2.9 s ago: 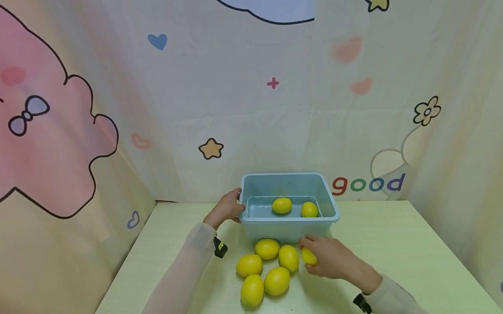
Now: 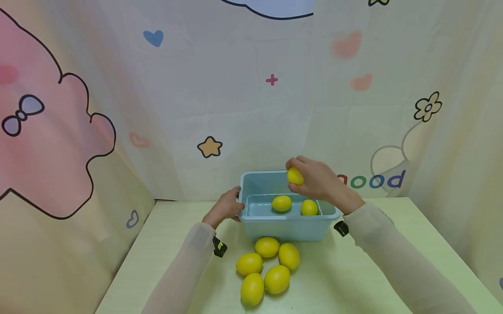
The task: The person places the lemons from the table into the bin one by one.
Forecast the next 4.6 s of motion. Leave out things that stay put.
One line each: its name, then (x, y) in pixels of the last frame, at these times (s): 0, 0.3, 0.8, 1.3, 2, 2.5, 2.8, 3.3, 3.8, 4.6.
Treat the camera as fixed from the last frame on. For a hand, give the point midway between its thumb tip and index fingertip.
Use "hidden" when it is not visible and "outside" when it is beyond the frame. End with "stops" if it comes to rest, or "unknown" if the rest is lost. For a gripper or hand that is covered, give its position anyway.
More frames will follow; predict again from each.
yellow lemon: (296, 176) (294, 168) (302, 165) (303, 165) (305, 165) (303, 169) (302, 172) (301, 176) (283, 212) (283, 212)
right hand: (289, 176) (288, 170) (291, 169) (293, 167) (296, 169) (294, 173) (293, 176) stops

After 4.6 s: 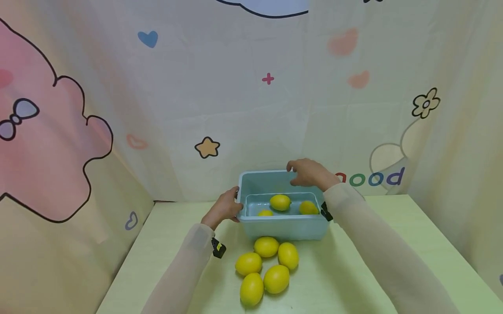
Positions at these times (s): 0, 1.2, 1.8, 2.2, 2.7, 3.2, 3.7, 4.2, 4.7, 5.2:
yellow lemon: (277, 279) (277, 279) (277, 279) (277, 279) (277, 279) (277, 279) (277, 279) (277, 279) (274, 289) (277, 292)
right hand: (289, 177) (284, 192) (287, 208) (287, 225) (285, 245) (279, 263) (272, 275) (268, 279) (269, 284) (272, 288)

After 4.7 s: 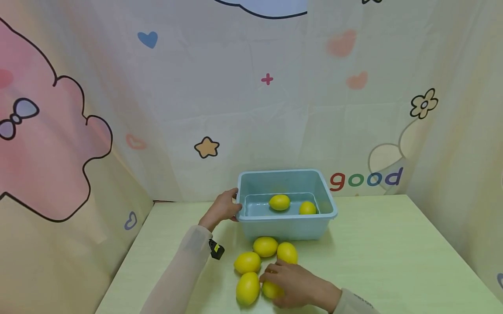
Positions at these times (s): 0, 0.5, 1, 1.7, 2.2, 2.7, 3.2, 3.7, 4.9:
yellow lemon: (273, 289) (276, 291) (279, 290) (280, 284) (283, 275) (286, 261) (287, 251) (291, 228) (291, 186)
right hand: (268, 283) (271, 287) (274, 288) (272, 281) (275, 273) (277, 258) (279, 247) (281, 227) (283, 186)

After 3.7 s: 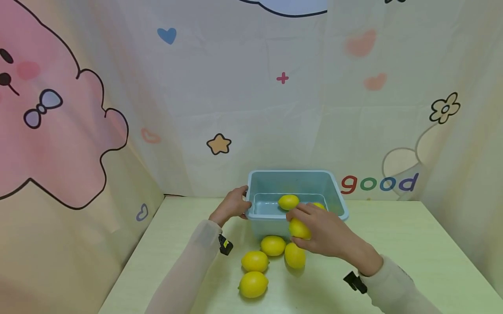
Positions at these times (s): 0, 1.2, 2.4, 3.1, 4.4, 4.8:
yellow lemon: (300, 229) (302, 186) (299, 168) (300, 168) (310, 189) (312, 213)
right hand: (290, 227) (294, 186) (293, 170) (294, 172) (299, 179) (300, 179)

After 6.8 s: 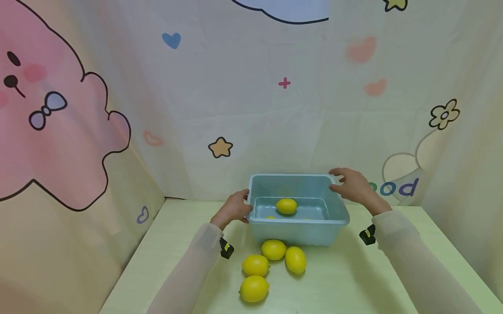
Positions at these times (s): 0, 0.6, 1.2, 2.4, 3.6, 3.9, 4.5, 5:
yellow lemon: (254, 289) (254, 289) (254, 289) (254, 289) (254, 289) (254, 289) (256, 299) (254, 302)
left hand: (257, 198) (256, 198) (256, 198) (257, 208) (267, 281) (267, 284) (268, 297) (265, 302)
right hand: (327, 179) (336, 190) (335, 196) stops

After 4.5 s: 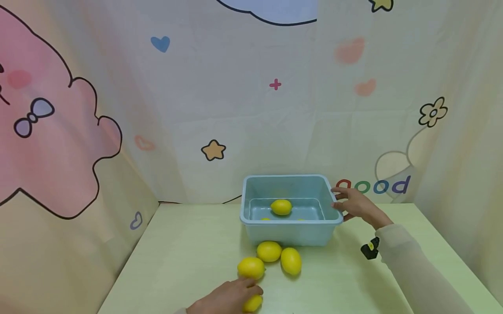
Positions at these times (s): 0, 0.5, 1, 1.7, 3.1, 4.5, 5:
yellow lemon: (251, 302) (249, 304) (250, 289) (253, 280) (249, 221) (257, 197) (261, 191)
left hand: (263, 299) (260, 304) (261, 283) (264, 274) (260, 218) (264, 197) (268, 192)

